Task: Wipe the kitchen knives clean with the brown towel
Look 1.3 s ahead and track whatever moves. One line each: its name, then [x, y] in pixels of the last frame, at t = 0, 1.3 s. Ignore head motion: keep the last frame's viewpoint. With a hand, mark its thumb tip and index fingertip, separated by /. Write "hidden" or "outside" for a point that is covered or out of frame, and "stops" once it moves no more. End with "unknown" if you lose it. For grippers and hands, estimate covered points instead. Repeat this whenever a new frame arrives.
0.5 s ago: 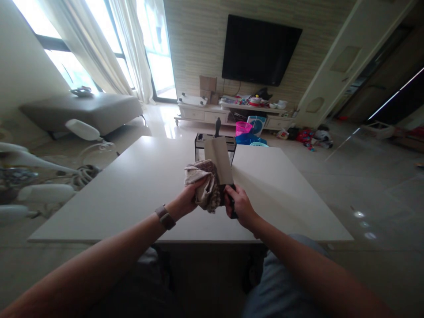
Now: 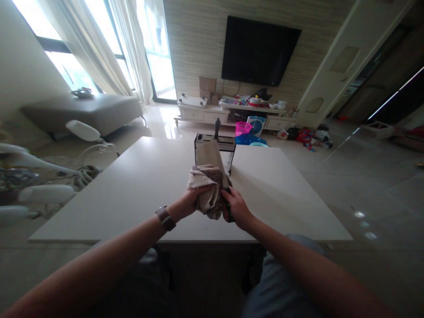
brown towel: [209, 190] [199, 180]
left hand: [212, 185]/[212, 180] [204, 176]/[203, 170]

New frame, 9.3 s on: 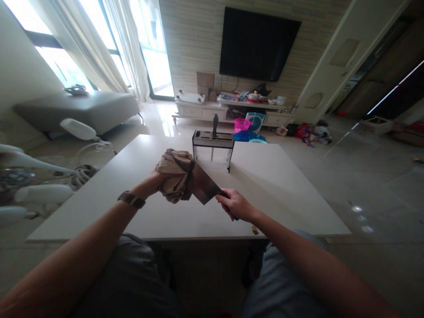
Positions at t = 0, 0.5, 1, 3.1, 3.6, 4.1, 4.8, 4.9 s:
brown towel: hidden [176, 175] [176, 175] [173, 167] [177, 170] [191, 177] [198, 186] [199, 186]
cleaver with black handle: [204, 185] [204, 185] [204, 185] [203, 183] [204, 184] [210, 176] [211, 166] [212, 165]
right hand: [214, 197]/[220, 202] [214, 197]/[219, 201] [214, 197]/[220, 202] [213, 197]/[216, 202] [212, 197]/[217, 203] [216, 190]/[220, 198] [220, 186]/[223, 194] [221, 186]/[223, 194]

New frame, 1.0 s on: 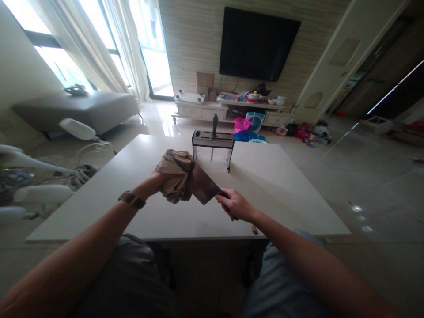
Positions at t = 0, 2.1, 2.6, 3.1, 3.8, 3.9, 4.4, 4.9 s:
brown towel: [176, 175] [173, 167] [176, 170] [191, 177] [198, 186] [199, 186] [208, 192] [201, 187]
cleaver with black handle: [204, 185] [203, 183] [204, 184] [210, 176] [211, 166] [212, 165] [214, 162] [219, 164]
left hand: [185, 173]/[184, 161] [179, 158]/[173, 150] [183, 161]/[181, 154] [198, 170]/[196, 164] [206, 185]/[202, 170] [209, 186]/[205, 172] [215, 189]/[210, 175] [209, 182]/[204, 169]
right hand: [214, 197]/[220, 202] [213, 197]/[216, 202] [212, 197]/[217, 203] [216, 190]/[220, 198] [220, 186]/[223, 194] [220, 186]/[223, 194] [222, 184]/[225, 192] [226, 183]/[226, 189]

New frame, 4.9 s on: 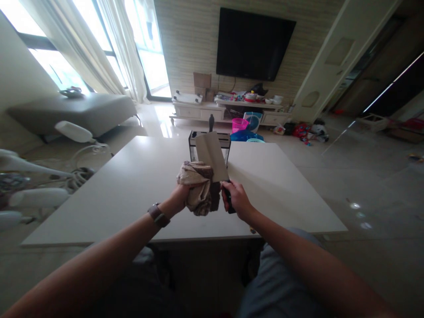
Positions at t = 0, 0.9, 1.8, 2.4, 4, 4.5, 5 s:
brown towel: [198, 187] [201, 190] [193, 183] [190, 181] [169, 161] [172, 166] [171, 166]
cleaver with black handle: [215, 163] [208, 165] [209, 167] [205, 172] [209, 154] [199, 172] [198, 173]
left hand: [205, 181]/[200, 169] [209, 186]/[205, 173] [201, 178]/[199, 170] [198, 175]/[196, 167] [157, 150]/[167, 147] [174, 154]/[172, 147] [174, 154]/[176, 150]
right hand: [223, 182]/[223, 188] [215, 189]/[219, 194] [216, 189]/[220, 194] [211, 194]/[214, 196] [218, 187]/[225, 187] [203, 204]/[208, 204] [206, 200]/[212, 205]

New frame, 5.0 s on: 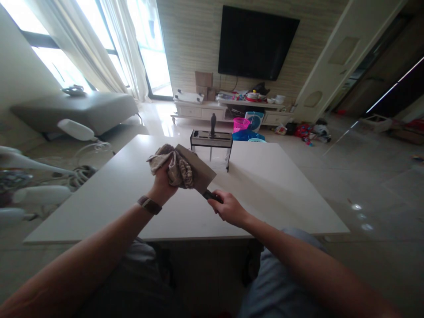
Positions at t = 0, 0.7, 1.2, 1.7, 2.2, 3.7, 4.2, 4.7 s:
brown towel: [172, 165] [202, 185] [202, 184] [202, 184] [202, 184] [197, 183] [182, 171] hidden
cleaver with black handle: [199, 173] [202, 160] [200, 172] [203, 171] [200, 161] [200, 162] [203, 173] [197, 174]
left hand: [176, 153]/[177, 150] [208, 178]/[202, 168] unknown

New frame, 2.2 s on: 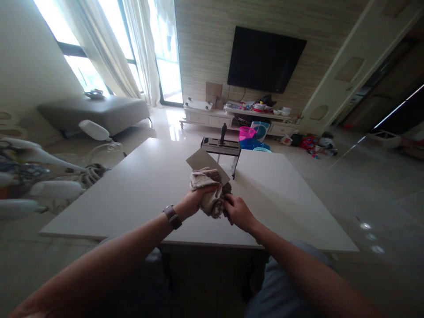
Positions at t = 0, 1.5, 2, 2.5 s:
brown towel: [211, 190] [206, 188] [193, 176] hidden
cleaver with black handle: [211, 168] [211, 169] [213, 180] [207, 180]
left hand: [218, 186]/[214, 180] [214, 183]/[212, 180] [203, 170]/[200, 164] unknown

